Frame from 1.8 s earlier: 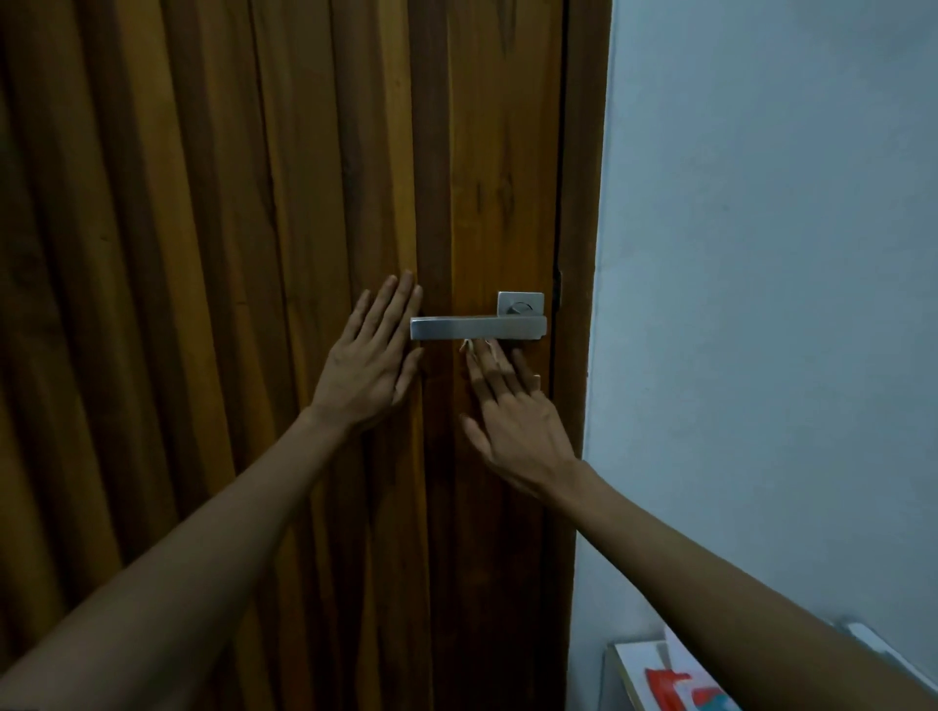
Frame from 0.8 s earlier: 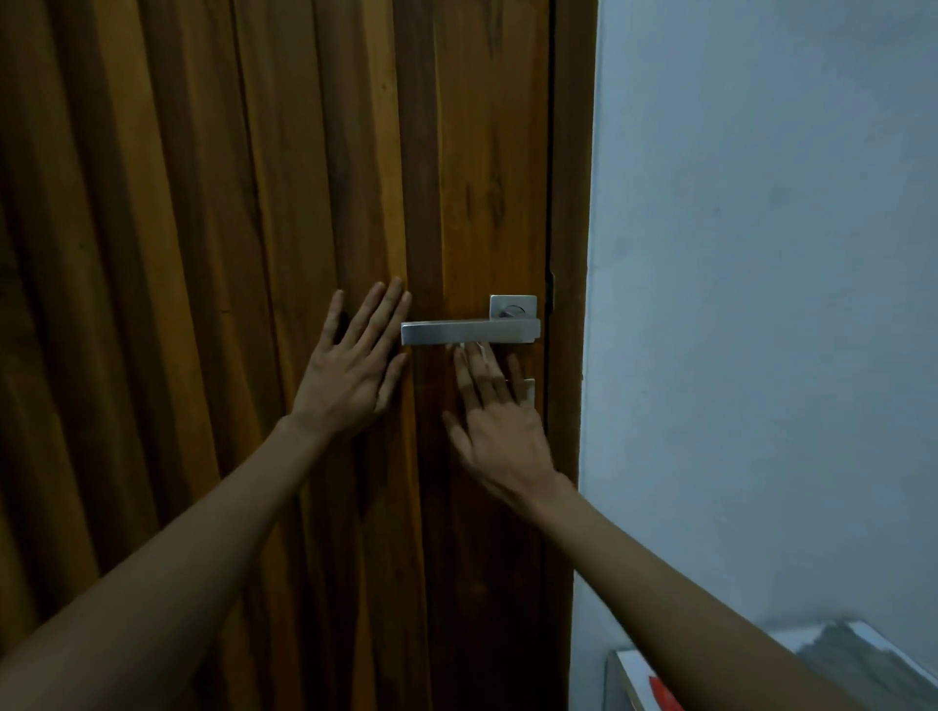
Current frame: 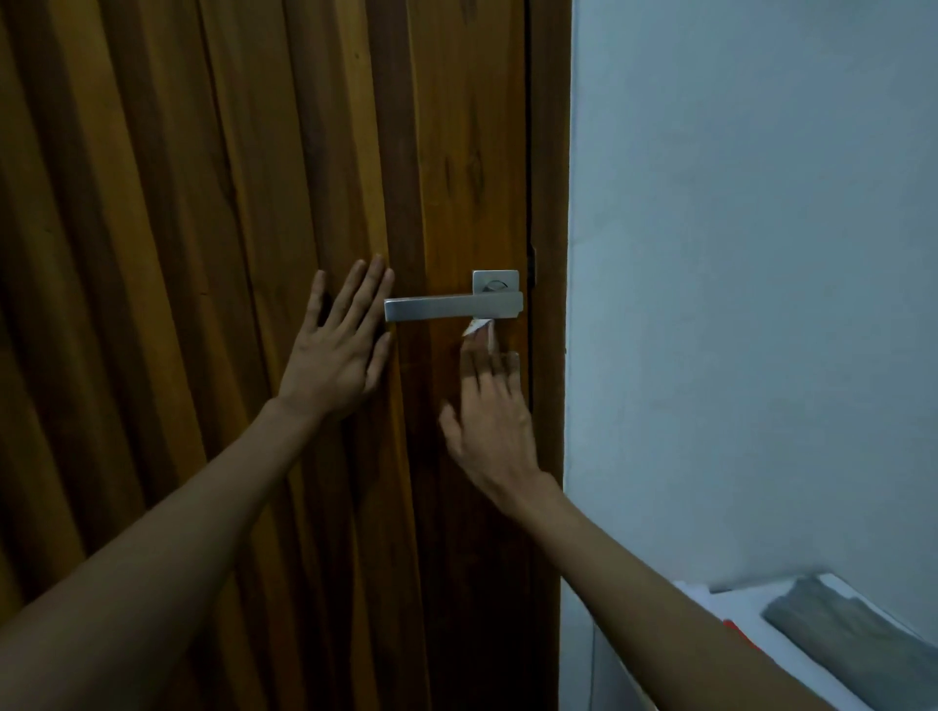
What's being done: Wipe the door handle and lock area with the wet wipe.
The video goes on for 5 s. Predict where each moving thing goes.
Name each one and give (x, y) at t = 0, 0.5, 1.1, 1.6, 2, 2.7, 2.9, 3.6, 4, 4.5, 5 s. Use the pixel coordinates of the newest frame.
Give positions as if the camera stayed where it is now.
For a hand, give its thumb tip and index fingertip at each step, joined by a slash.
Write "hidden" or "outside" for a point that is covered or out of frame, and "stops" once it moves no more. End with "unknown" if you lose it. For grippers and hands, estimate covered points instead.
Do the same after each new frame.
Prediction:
stained wet wipe: (482, 331) (499, 335) (492, 320) (480, 327) (482, 269) (485, 328) (500, 327) (507, 321) (529, 316) (507, 326) (527, 270)
left hand: (392, 333)/(386, 272) (393, 333)/(384, 272) (392, 333)/(385, 273) (391, 335)/(385, 274) (389, 330)/(381, 270) (391, 334)/(384, 273) (390, 334)/(382, 273) (413, 356)/(383, 298) (445, 414)/(383, 344) (447, 417)/(385, 343) (450, 346)/(376, 279)
right hand: (446, 397)/(474, 334) (466, 380)/(479, 343) (418, 364)/(466, 314) (425, 379)/(467, 329) (416, 333)/(462, 286) (439, 380)/(476, 327) (457, 376)/(488, 329) (431, 358)/(476, 317) (454, 360)/(497, 314) (458, 373)/(491, 325) (473, 349)/(513, 274)

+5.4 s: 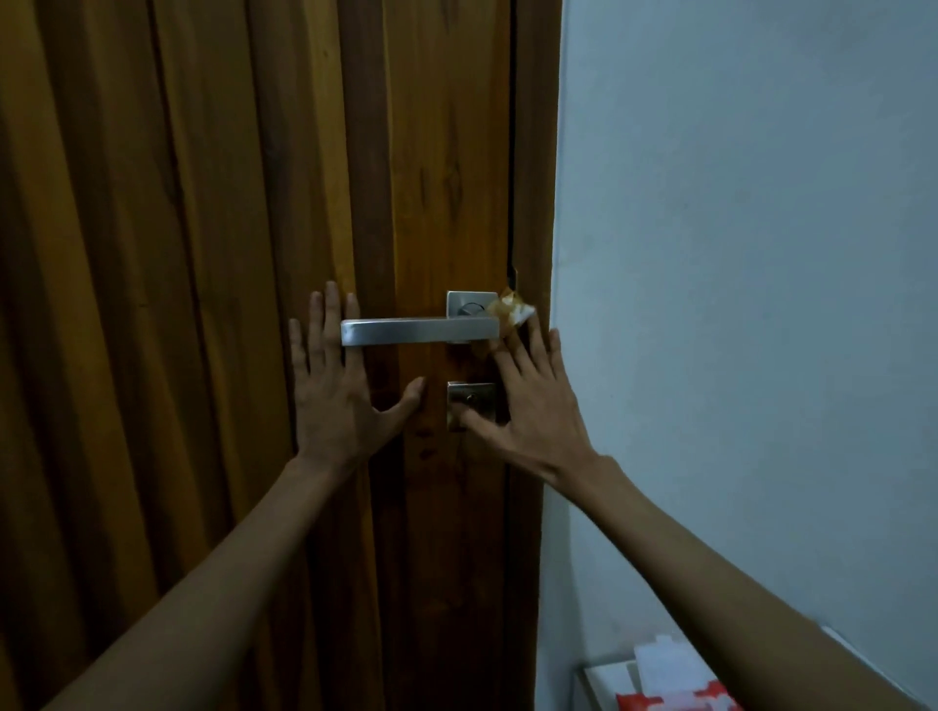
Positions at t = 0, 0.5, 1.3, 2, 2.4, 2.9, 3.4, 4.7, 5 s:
stained wet wipe: (510, 311) (445, 281) (441, 367) (454, 378) (500, 381) (496, 387) (504, 360) (502, 434) (496, 437)
left hand: (419, 370)/(341, 295) (418, 368)/(342, 296) (387, 352)/(344, 295) (377, 354)/(344, 295) (397, 362)/(344, 296) (401, 363)/(344, 297) stops
right hand: (454, 401)/(490, 316) (504, 349)/(445, 283) (417, 429)/(432, 376) (422, 430)/(442, 384) (516, 394)/(501, 371) (507, 399)/(503, 390) (506, 372)/(500, 350) (509, 474)/(496, 436) (498, 443)/(485, 432)

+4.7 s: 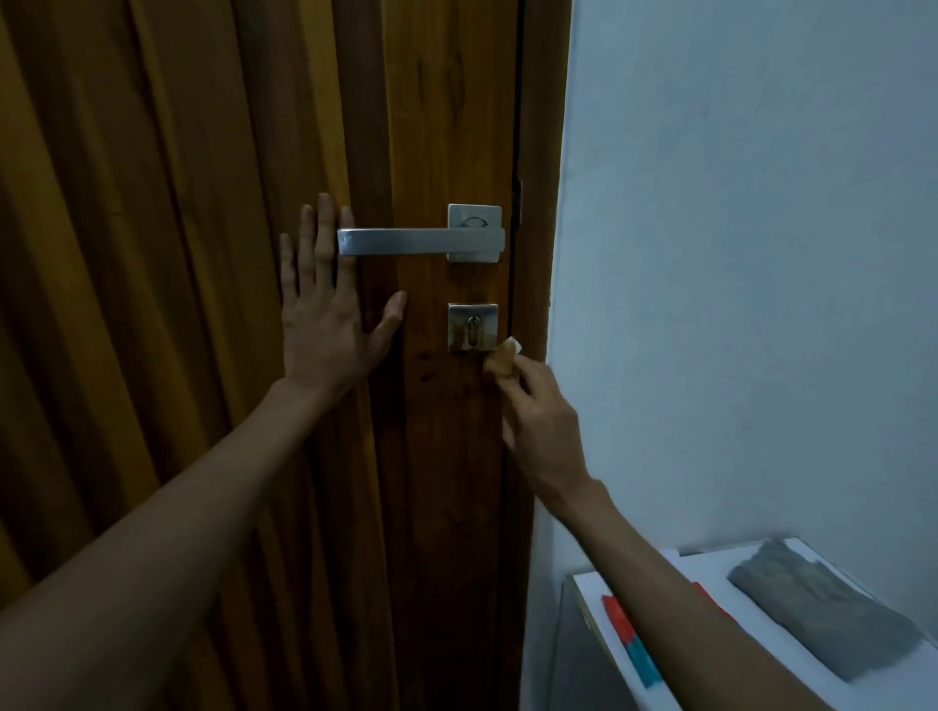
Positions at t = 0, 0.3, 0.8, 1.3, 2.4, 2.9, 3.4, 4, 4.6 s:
stained wet wipe: (503, 358) (498, 360) (468, 374) (458, 356) (495, 331) (493, 290) (486, 295) (461, 316) (479, 297)
left hand: (400, 283)/(336, 211) (400, 288)/(339, 211) (445, 357)/(449, 332) (448, 353)/(457, 345) (389, 307)/(356, 237) (392, 307)/(356, 235) (390, 310)/(354, 236) (407, 359)/(356, 281) (407, 358)/(357, 281)
right hand: (509, 397)/(497, 360) (500, 366)/(487, 354) (473, 379)/(461, 364) (466, 379)/(461, 323) (436, 390)/(491, 323) (435, 344)/(496, 283) (429, 356)/(486, 291) (426, 383)/(454, 313) (429, 356)/(473, 292)

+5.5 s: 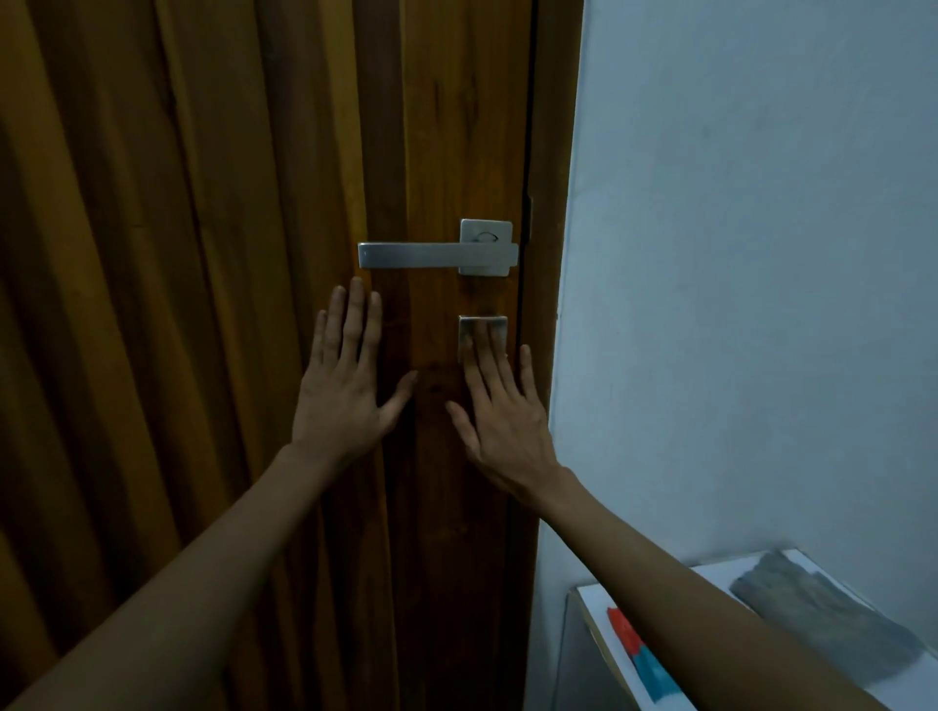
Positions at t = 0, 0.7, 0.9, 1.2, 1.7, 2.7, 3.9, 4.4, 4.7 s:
stained wet wipe: (481, 336) (480, 342) (488, 308) (501, 308) (506, 302) (488, 299) (478, 318) (496, 318) (501, 315)
right hand: (448, 397)/(470, 333) (447, 408)/(475, 348) (443, 369)/(482, 306) (460, 339)/(489, 312) (469, 346)/(491, 304) (457, 356)/(485, 294) (423, 378)/(472, 314) (460, 385)/(490, 328) (454, 380)/(492, 323)

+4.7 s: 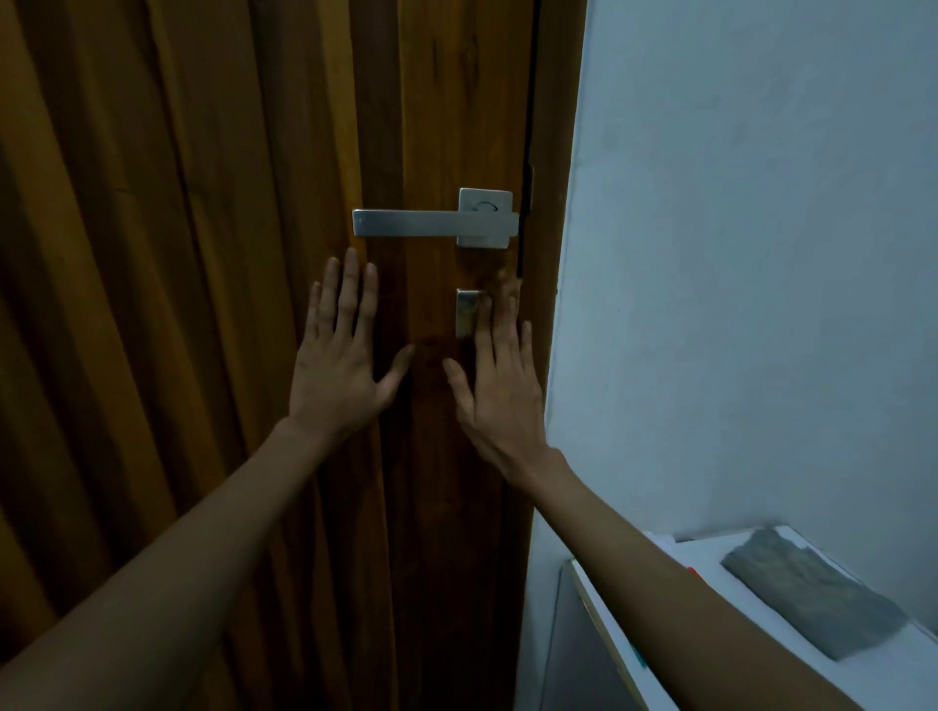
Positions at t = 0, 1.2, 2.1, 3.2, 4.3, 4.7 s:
stained wet wipe: (500, 289) (448, 366) (457, 369) (426, 327) (495, 288) (491, 327)
left hand: (412, 339)/(364, 264) (383, 329)/(364, 265) (382, 335)/(365, 269) (367, 335)/(359, 271) stops
right hand: (451, 355)/(491, 297) (413, 426)/(431, 365) (427, 430)/(438, 369) (408, 411)/(421, 323) (491, 363)/(499, 287) (478, 369)/(495, 323)

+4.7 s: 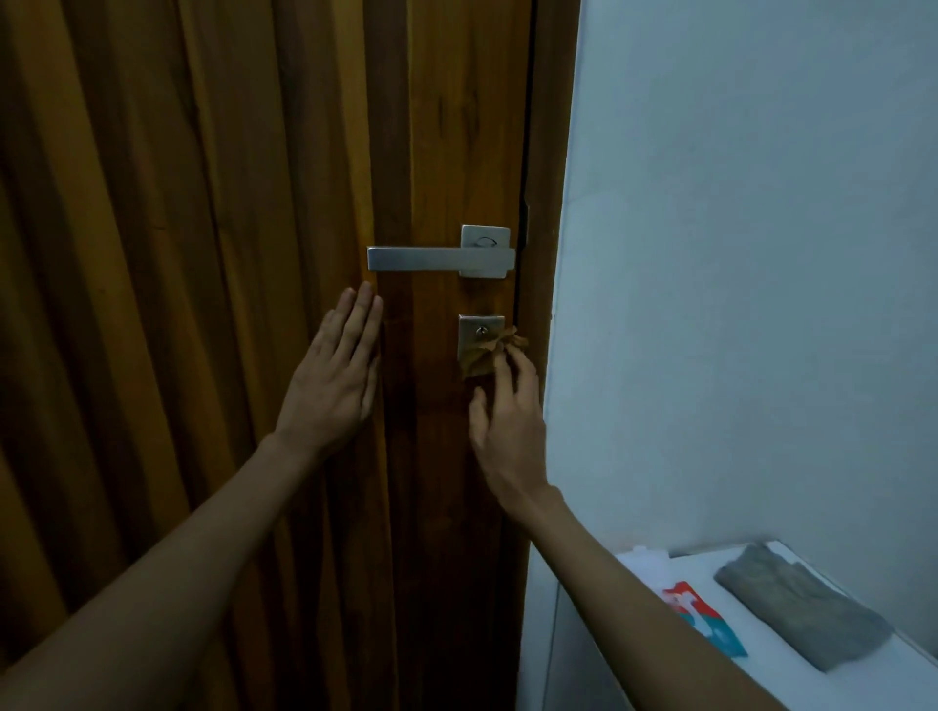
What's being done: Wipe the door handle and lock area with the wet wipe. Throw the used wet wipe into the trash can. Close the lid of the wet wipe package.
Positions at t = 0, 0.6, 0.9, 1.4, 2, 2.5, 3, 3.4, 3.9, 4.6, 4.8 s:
stained wet wipe: (491, 350) (455, 388) (433, 372) (218, 377) outside hidden hidden hidden hidden hidden hidden
red and teal wet wipe package with flip lid: (699, 617) (699, 617) (699, 617) (699, 617) (699, 617) (699, 617) (699, 617) (699, 617) (699, 617) (721, 639) (746, 649)
left hand: (378, 359)/(372, 300) (445, 378)/(431, 347) (387, 346)/(401, 347) (101, 362)/(107, 368) outside unknown
right hand: (478, 389)/(495, 347) (472, 378)/(465, 370) (462, 354)/(460, 352) (354, 369)/(344, 364) outside outside outside (473, 546)/(465, 532) (694, 593)/(675, 577) (699, 628)/(684, 615) (726, 601)/(705, 591)

